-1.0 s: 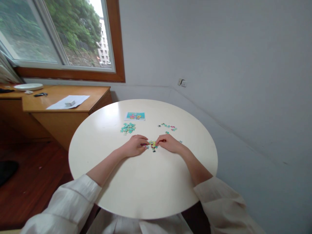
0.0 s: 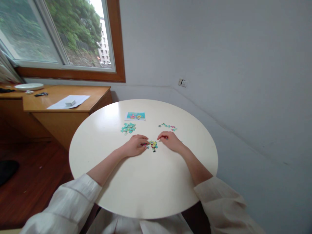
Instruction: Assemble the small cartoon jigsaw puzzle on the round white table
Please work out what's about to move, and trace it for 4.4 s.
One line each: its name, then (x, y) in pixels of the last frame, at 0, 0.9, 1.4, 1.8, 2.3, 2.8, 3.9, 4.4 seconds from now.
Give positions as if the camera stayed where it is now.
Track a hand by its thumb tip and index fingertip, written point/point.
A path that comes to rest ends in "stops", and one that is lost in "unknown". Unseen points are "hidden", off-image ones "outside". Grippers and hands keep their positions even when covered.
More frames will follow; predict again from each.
left hand: (147, 147)/(150, 145) (143, 142)/(147, 142) (142, 141)/(146, 140) stops
right hand: (162, 139)/(157, 141) (166, 135)/(162, 135) (173, 130)/(169, 131) (177, 129)/(173, 129) (175, 131)/(170, 130) (171, 132)/(168, 130) (182, 131)/(176, 129) (180, 130)/(176, 129)

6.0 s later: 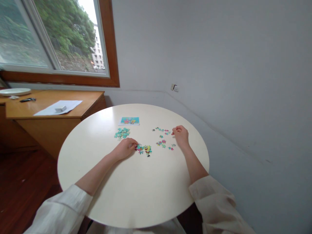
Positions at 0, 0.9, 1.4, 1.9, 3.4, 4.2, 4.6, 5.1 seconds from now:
right hand: (173, 129)/(175, 130) (173, 130)/(177, 133) (172, 130)/(175, 132) (168, 129)/(173, 132) (159, 131)/(167, 136) (155, 133)/(154, 133) (152, 135)/(153, 134) (152, 134)/(153, 133)

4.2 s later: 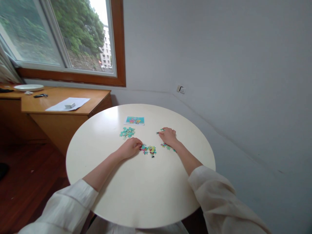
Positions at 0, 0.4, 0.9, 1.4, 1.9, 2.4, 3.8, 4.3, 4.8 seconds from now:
black and teal puzzle piece: (157, 133) (156, 135) (157, 135) (157, 135) (157, 134) (156, 134) (144, 140) stops
left hand: (139, 145)/(143, 147) (139, 145)/(143, 147) (139, 145)/(143, 147) (139, 146)/(144, 147) (139, 145)/(144, 147) (139, 146)/(144, 146) (142, 141)/(144, 138) stops
right hand: (160, 134)/(159, 134) (157, 136)/(157, 135) (157, 135)/(157, 134) (157, 135)/(157, 135) (156, 135)/(156, 134) (156, 136)/(155, 133) (144, 142)/(143, 137) stops

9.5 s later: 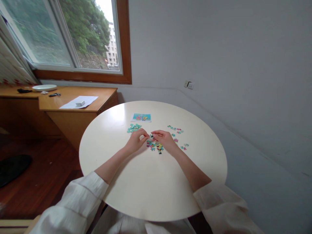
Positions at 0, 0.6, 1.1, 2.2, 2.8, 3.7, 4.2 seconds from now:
black and teal puzzle piece: (152, 136) (153, 137) (153, 139) (153, 142) (153, 144) (153, 148) (160, 141)
right hand: (152, 135)/(151, 134) (153, 137)/(153, 136) (153, 139)/(153, 138) (153, 144)/(153, 143) (153, 146)/(154, 144) (153, 148)/(154, 148) (159, 142)/(160, 141)

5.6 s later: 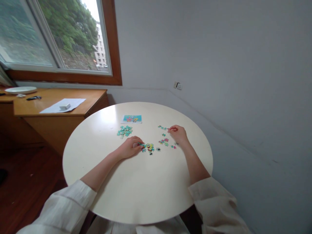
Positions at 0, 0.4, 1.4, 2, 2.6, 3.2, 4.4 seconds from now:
teal and pink puzzle piece: (176, 144) (176, 144) (176, 144) (176, 144) (176, 142) (176, 141) (165, 134)
right hand: (167, 130)/(168, 130) (174, 131)/(169, 130) (178, 134)/(173, 131) (177, 135)/(172, 132) (177, 142)/(176, 140) (177, 143)/(176, 143) (164, 132)/(163, 131)

